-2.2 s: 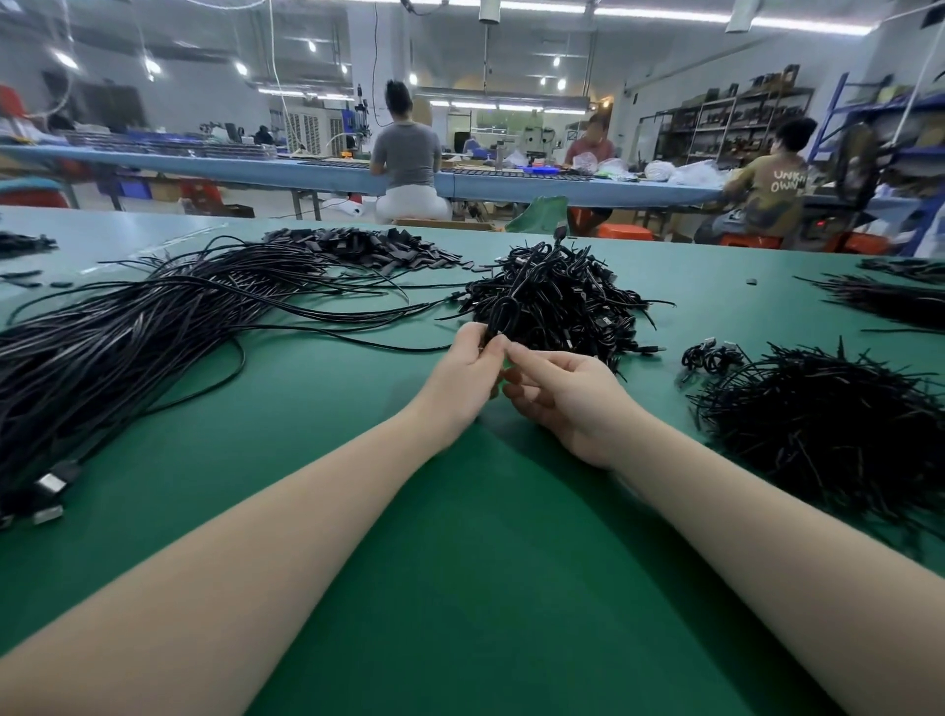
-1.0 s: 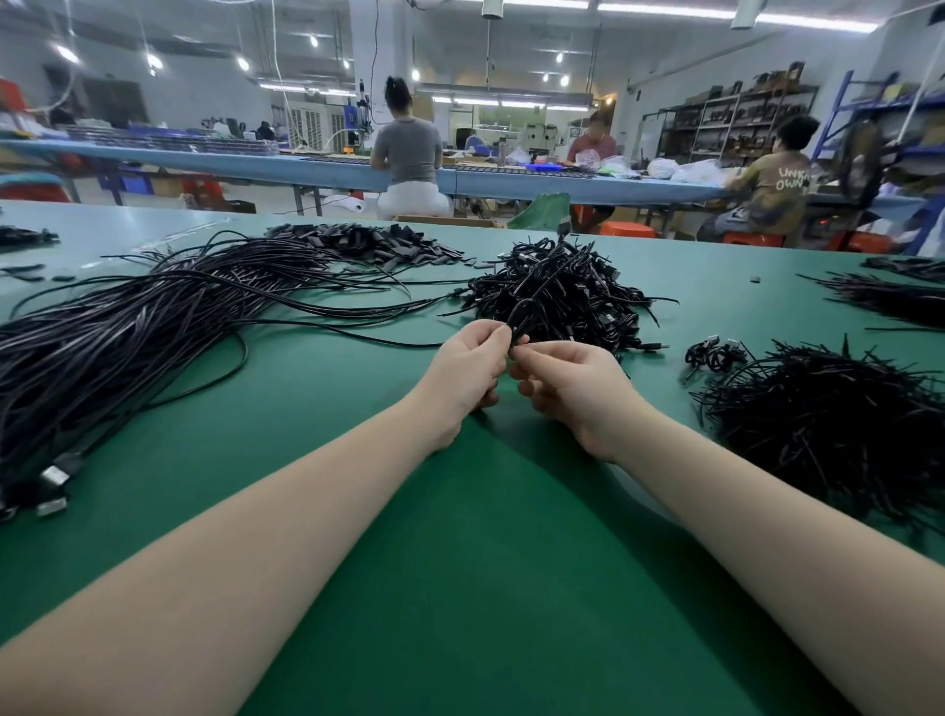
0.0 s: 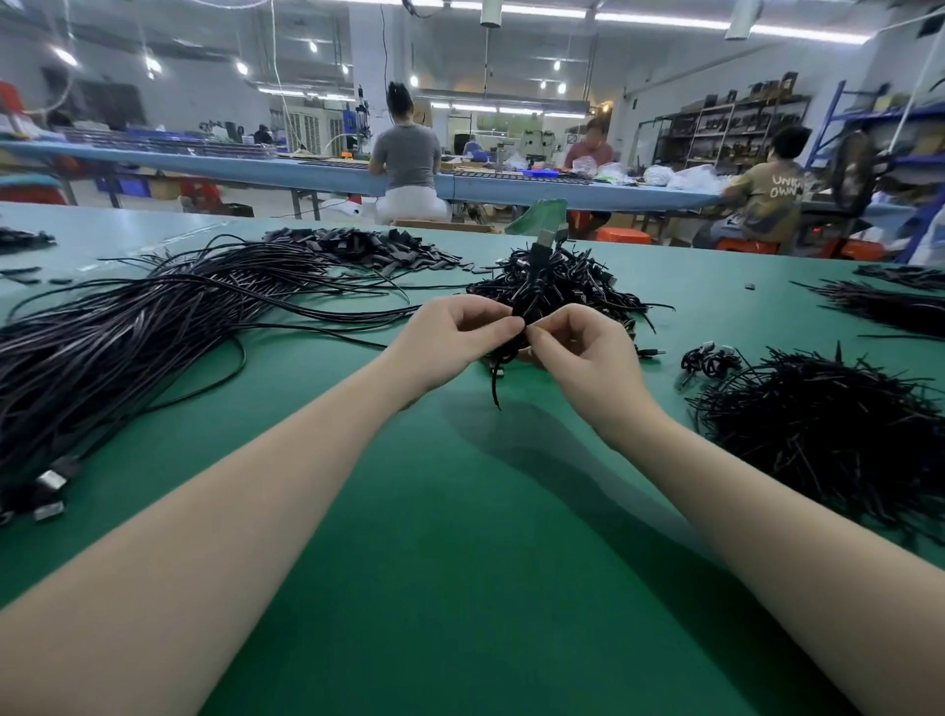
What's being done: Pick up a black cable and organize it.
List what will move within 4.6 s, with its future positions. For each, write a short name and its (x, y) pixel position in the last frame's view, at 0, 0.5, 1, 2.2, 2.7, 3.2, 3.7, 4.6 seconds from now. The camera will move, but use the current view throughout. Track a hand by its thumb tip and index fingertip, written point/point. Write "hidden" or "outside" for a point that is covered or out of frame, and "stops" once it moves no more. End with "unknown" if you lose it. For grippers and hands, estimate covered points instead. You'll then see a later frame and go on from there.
black USB cable: (512, 337) (521, 326) (525, 343) (537, 343) (513, 334) (499, 351) (558, 232) hidden
left hand: (522, 319)/(519, 316) (520, 334)/(531, 308) (521, 322)/(518, 319) (524, 360)/(553, 325) (508, 345)/(528, 353) (489, 342)/(504, 347) (466, 368)/(485, 370) (204, 366)/(178, 366)
right hand: (532, 328)/(531, 339) (543, 327)/(537, 336) (553, 335)/(550, 338) (560, 328)/(554, 336) (559, 339)/(552, 354) (513, 368)/(510, 351) (601, 235)/(564, 205) (481, 395)/(476, 391)

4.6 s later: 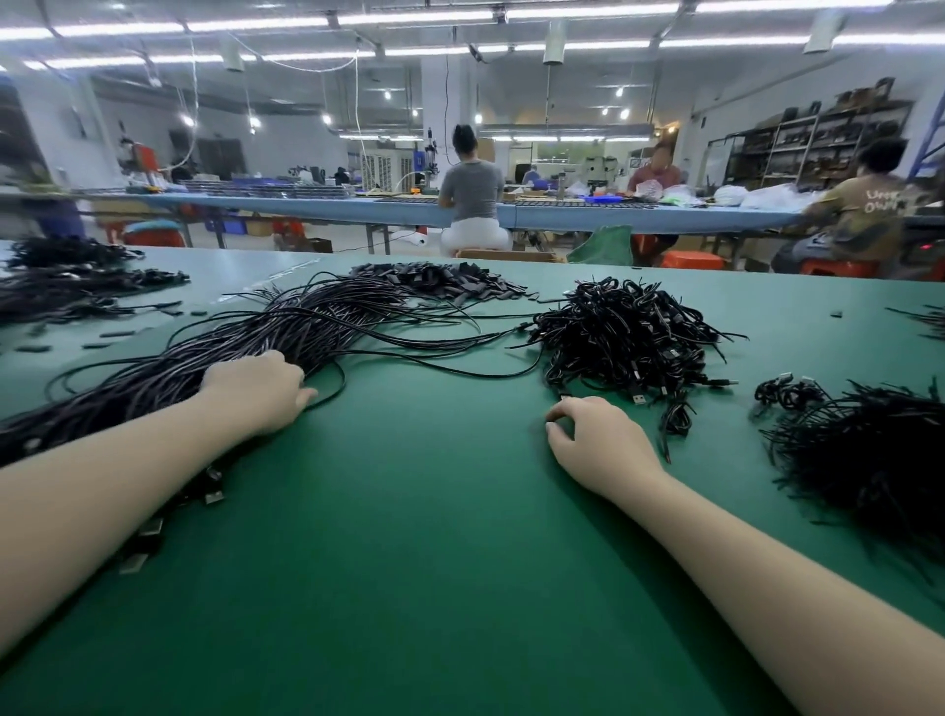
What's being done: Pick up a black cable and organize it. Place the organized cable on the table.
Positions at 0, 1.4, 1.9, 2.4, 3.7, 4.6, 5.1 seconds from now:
black USB cable: hidden hidden hidden (454, 160) (554, 332) (543, 295) (516, 280)
left hand: (316, 386)/(294, 385) (239, 365)/(205, 365) (226, 358)/(202, 362) (467, 122)/(464, 147) (538, 231)/(542, 248) (569, 261)/(571, 319) (547, 176)/(565, 214)
right hand: (552, 418)/(546, 414) (551, 419)/(545, 416) (551, 419)/(545, 416) (539, 384)/(564, 336) (569, 354)/(546, 381) (592, 301)/(612, 344) (559, 363)/(570, 407)

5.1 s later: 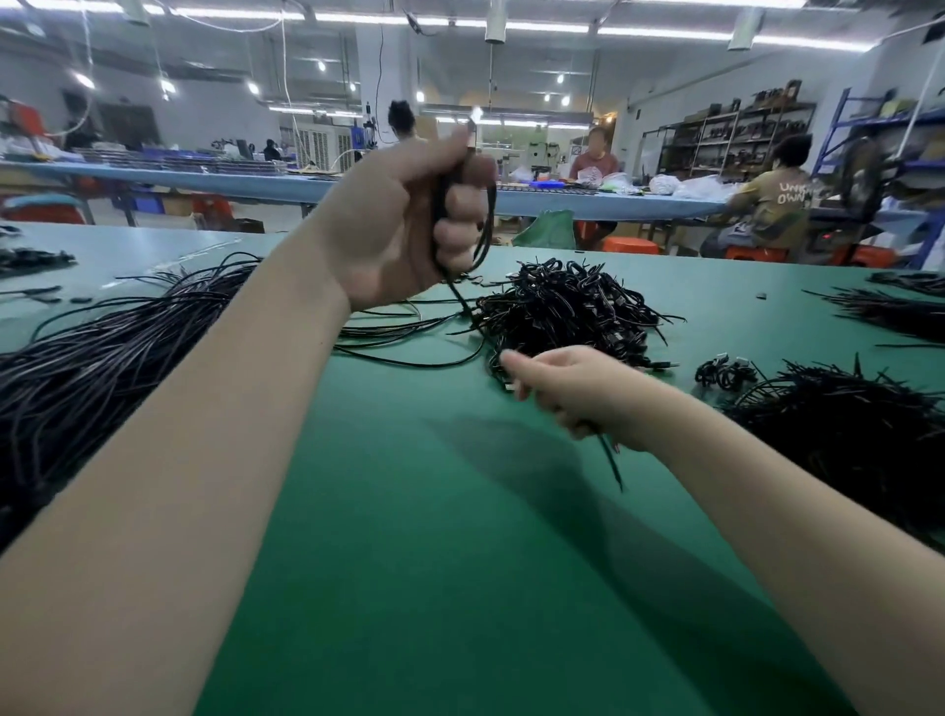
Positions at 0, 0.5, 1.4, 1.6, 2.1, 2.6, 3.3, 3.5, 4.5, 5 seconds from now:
black USB cable: (447, 258) (479, 247) (515, 305) (520, 305) (532, 317) (544, 334) (563, 384) (565, 391) (515, 355) (505, 335)
left hand: (478, 133)/(499, 177) (493, 175)/(527, 202) (526, 254)/(542, 274) (534, 260)/(552, 280) (533, 282)/(555, 298) (557, 301)/(571, 328) (580, 372)/(582, 399) (581, 364)/(577, 383) (513, 361)/(489, 391) (505, 343)/(489, 371)
right hand: (499, 353)/(513, 400) (488, 324)/(474, 359) (522, 290)/(498, 321) (501, 307)/(499, 342) (500, 332)/(512, 345) (556, 352)/(575, 370) (585, 348)/(595, 350) (601, 332)/(589, 323) (769, 366)/(789, 361) (530, 327)/(532, 330)

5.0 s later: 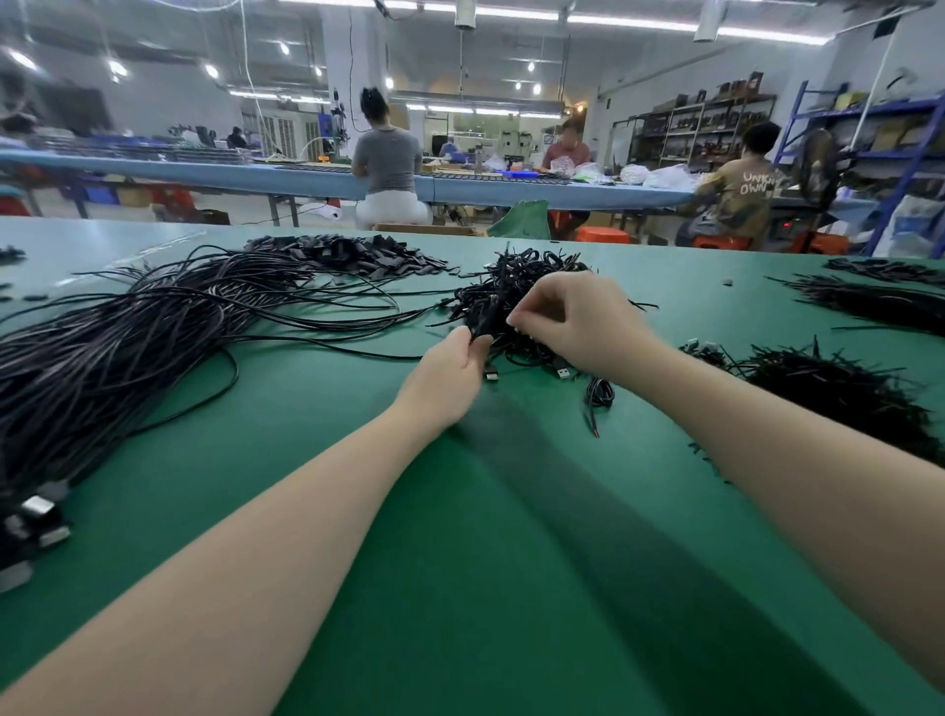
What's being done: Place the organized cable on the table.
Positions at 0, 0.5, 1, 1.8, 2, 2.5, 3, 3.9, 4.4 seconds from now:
black USB cable: (486, 325) (502, 353) (574, 375) (500, 333) (501, 334) (508, 328) (509, 331) (506, 345) (492, 353)
black twist tie: (506, 323) (496, 343) (559, 359) hidden hidden hidden hidden hidden hidden
left hand: (486, 332)/(471, 361) (509, 354)/(492, 364) (558, 373)/(524, 385) (500, 337)/(507, 342) (500, 335)/(504, 343) (507, 334)/(514, 352) (508, 340)/(515, 357) (503, 318)/(521, 344) (499, 334)/(513, 346)
right hand: (510, 316)/(513, 319) (496, 329)/(494, 331) (544, 350)/(561, 364) (504, 340)/(501, 354) (505, 343)/(506, 360) (512, 334)/(505, 350) (511, 345)/(524, 348) (512, 352)/(517, 339) (495, 363)/(493, 364)

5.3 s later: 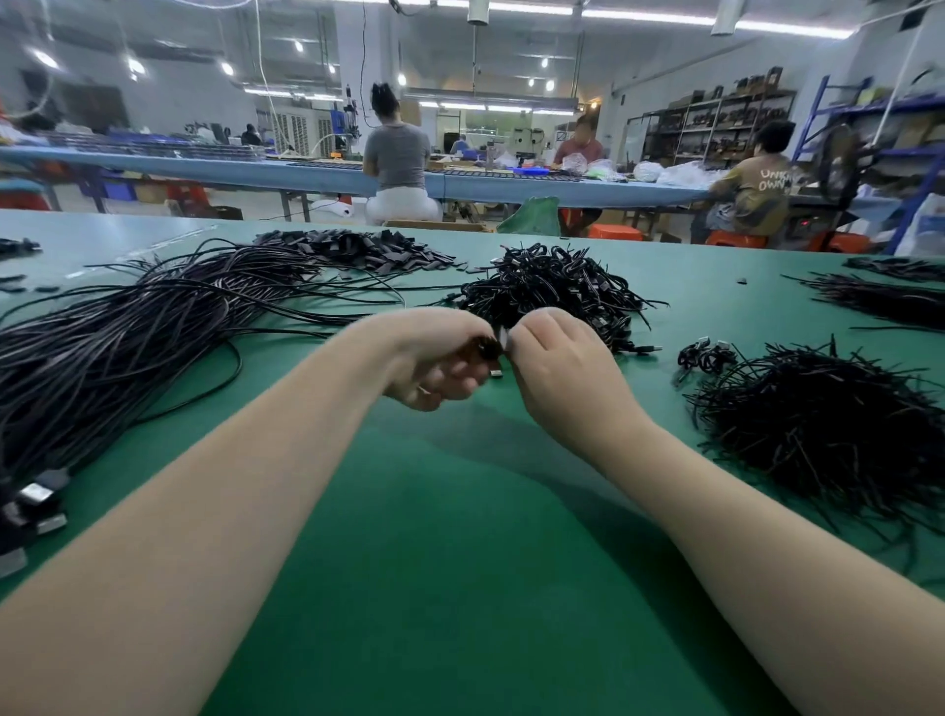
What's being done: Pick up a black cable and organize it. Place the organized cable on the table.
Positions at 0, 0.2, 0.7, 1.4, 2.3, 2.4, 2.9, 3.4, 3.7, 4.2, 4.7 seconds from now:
black USB cable: (489, 348) (491, 336) (508, 333) (518, 326) (530, 340) (542, 316) (498, 324) (517, 334) (515, 346) (493, 346) (571, 169)
left hand: (489, 356)/(485, 375) (487, 319)/(477, 348) (510, 327)/(515, 315) (509, 346)/(518, 324) (526, 352)/(543, 321) (530, 336)/(533, 319) (505, 320)/(516, 326) (525, 321)/(528, 333) (524, 326)/(522, 333) (493, 323)/(488, 342) (477, 377)/(495, 375)
right hand: (532, 359)/(523, 355) (510, 345)/(511, 348) (518, 336)/(514, 338) (534, 328)/(524, 324) (546, 326)/(539, 328) (543, 328)/(531, 329) (539, 323)/(532, 324) (537, 327)/(528, 325) (539, 330)/(529, 331) (521, 336)/(518, 342) (596, 179)/(582, 157)

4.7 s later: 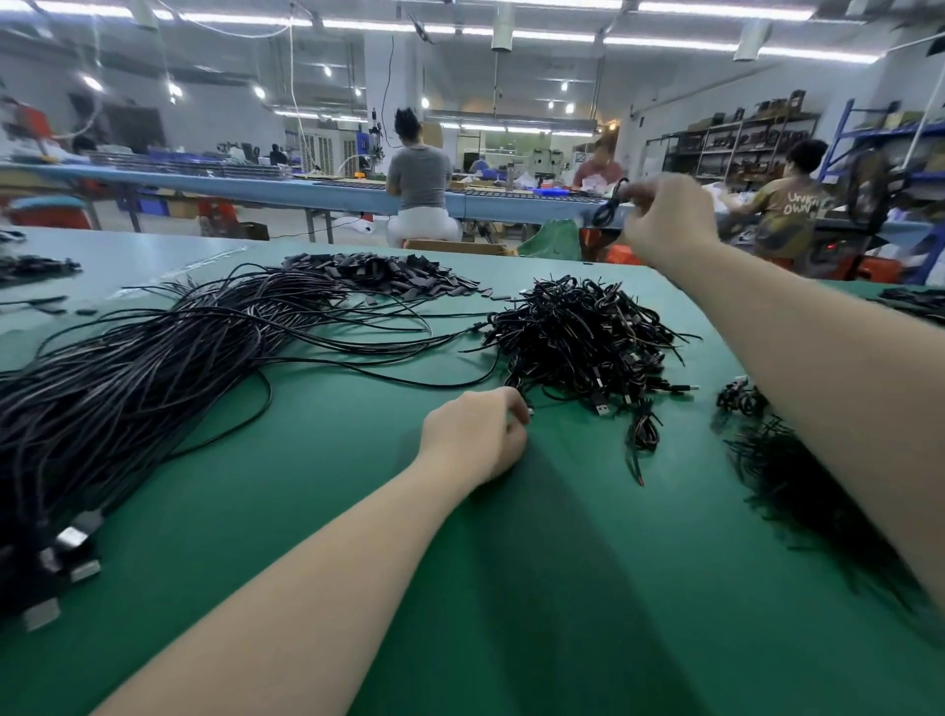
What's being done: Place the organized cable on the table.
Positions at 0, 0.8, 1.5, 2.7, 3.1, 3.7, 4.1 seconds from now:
black USB cable: hidden hidden hidden (255, 179) (525, 370) (608, 398) (593, 410)
left hand: (509, 416)/(527, 414) (204, 363)/(209, 346) (95, 394)/(65, 392) (242, 75)/(215, 86) (590, 234)/(579, 243) (540, 307)/(501, 334) (519, 287)/(473, 381)
right hand: (636, 217)/(621, 195) (515, 436)/(497, 436) (515, 438)/(496, 443) (512, 435)/(497, 423) (549, 278)/(553, 283) (655, 230)/(650, 269) (621, 246)/(611, 285)

